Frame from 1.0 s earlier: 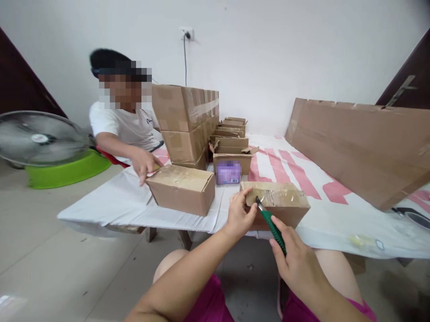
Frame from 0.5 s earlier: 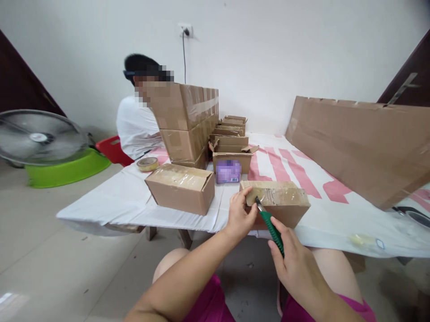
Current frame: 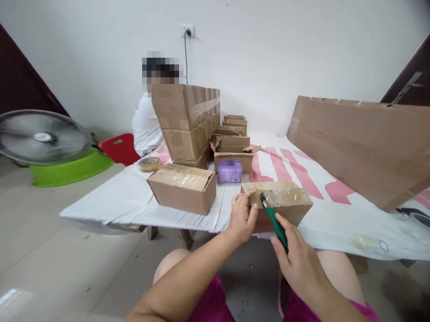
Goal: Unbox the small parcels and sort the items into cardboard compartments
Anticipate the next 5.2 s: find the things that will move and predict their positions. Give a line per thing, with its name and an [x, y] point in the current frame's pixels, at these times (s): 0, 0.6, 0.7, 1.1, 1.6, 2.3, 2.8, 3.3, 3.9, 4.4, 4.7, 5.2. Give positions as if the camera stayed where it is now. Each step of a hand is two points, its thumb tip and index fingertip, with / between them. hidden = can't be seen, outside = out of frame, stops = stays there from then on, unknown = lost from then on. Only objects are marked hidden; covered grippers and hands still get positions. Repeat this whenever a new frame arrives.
green utility knife: [275, 223] [281, 234] [282, 233] [281, 233] [278, 226] [281, 231] [280, 231] [283, 231] [277, 224] [284, 232] [281, 229] [280, 228]
left hand: [255, 205]/[257, 192] [258, 208]/[259, 197] [258, 208]/[258, 197] [257, 208]/[258, 199] [259, 208]/[259, 200] [260, 210]/[260, 202] [261, 210]/[262, 204] [262, 211]/[263, 205] stops
right hand: [276, 236]/[276, 215] [287, 250]/[281, 227] [287, 249]/[280, 227] [286, 246]/[280, 225] [281, 239]/[277, 218] [285, 244]/[279, 223] [284, 244]/[279, 223] [287, 243]/[282, 222] [279, 235]/[276, 216] [289, 246]/[284, 225] [285, 243]/[281, 222] [283, 239]/[280, 218]

